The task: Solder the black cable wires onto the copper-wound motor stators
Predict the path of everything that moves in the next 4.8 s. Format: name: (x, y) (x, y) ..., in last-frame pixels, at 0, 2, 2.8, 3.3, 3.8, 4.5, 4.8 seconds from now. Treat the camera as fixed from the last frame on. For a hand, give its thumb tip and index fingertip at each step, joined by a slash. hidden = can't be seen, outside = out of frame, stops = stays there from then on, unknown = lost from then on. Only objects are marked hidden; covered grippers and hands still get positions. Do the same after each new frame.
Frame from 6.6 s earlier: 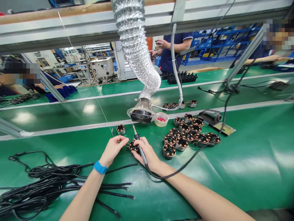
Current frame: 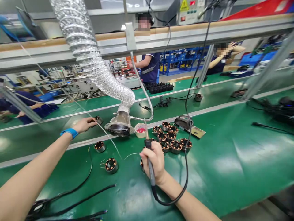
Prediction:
soldering iron: (150, 163) (161, 153) (149, 156) (154, 162) (155, 159) (122, 178) (115, 169)
copper-wound stator: hidden (79, 133) (85, 130) (99, 147) (122, 148) (149, 149) (149, 149)
right hand: (143, 153)/(141, 153) (154, 142)/(155, 145) (141, 149)/(141, 150) (146, 150)/(145, 152) (146, 148)/(147, 150) (113, 169)/(111, 171) (108, 163)/(103, 161)

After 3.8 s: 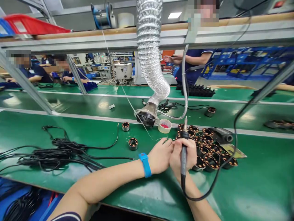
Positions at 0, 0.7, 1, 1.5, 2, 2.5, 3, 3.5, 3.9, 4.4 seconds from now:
soldering iron: (184, 153) (148, 155) (142, 146) (138, 140) (137, 144) (133, 146) (136, 146) (138, 144) (148, 145) (145, 146)
black cable: (124, 158) (124, 158) (127, 158) (124, 140) (125, 142) (124, 147) (123, 144) (123, 142) (123, 140) (123, 139)
copper-wound stator: (149, 134) (173, 146) stops
right hand: (177, 141)/(177, 143) (141, 146)/(140, 146) (137, 140)/(134, 137) (132, 136)/(130, 132) (130, 140)/(130, 137) (127, 144)/(124, 139) (130, 141)/(128, 138) (133, 139)/(132, 134) (141, 138)/(136, 139) (136, 139)/(131, 141)

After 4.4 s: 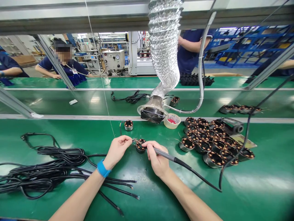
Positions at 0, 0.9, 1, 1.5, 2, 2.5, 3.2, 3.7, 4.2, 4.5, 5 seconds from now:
soldering iron: (161, 152) (161, 152) (161, 153) (164, 154) (161, 153) (142, 147) (141, 148) (146, 147) (161, 155) stops
copper-wound stator: (141, 145) (141, 145) (141, 145) (141, 145) (141, 145) (135, 142) (134, 145) (137, 147) stops
right hand: (148, 144)/(142, 146) (149, 144)/(143, 146) (149, 144)/(143, 146) (151, 144)/(144, 146) (149, 143)/(143, 143) (136, 141)/(130, 132) (136, 143)/(130, 138) (139, 141)/(136, 135) (148, 145)/(143, 148) stops

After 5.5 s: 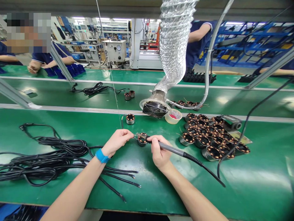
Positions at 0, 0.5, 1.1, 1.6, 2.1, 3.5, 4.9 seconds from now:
soldering iron: (168, 147) (166, 147) (147, 141) (144, 143) (148, 146) (168, 155) (171, 155)
left hand: (136, 134)/(133, 139) (136, 134)/(132, 139) (136, 134)/(134, 139) (136, 137)/(135, 141) (136, 137)/(133, 142) (137, 139)/(134, 143) (126, 121)/(126, 123)
right hand: (154, 138)/(147, 140) (152, 138)/(147, 139) (141, 136)/(137, 128) (140, 139)/(133, 133) (141, 140)/(138, 133) (155, 144)/(148, 146) (162, 142)/(160, 138)

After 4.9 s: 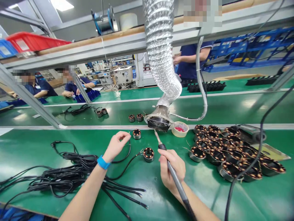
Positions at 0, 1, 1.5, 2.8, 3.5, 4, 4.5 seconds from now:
soldering iron: (171, 169) (170, 160) (169, 162) (170, 165) (171, 170) (178, 174) outside
bunch of copper-wound stators: (139, 118) (138, 118) (134, 120) (130, 121) (128, 122) hidden hidden
left hand: (131, 136)/(132, 138) (132, 114)/(129, 112) (125, 120)/(124, 114) (132, 121)/(131, 119) (127, 122)/(126, 120) unknown
right hand: (162, 156)/(158, 151) (166, 156)/(162, 150) (165, 156)/(160, 150) (165, 157)/(161, 152) (165, 161)/(160, 154) (168, 158)/(166, 152) outside

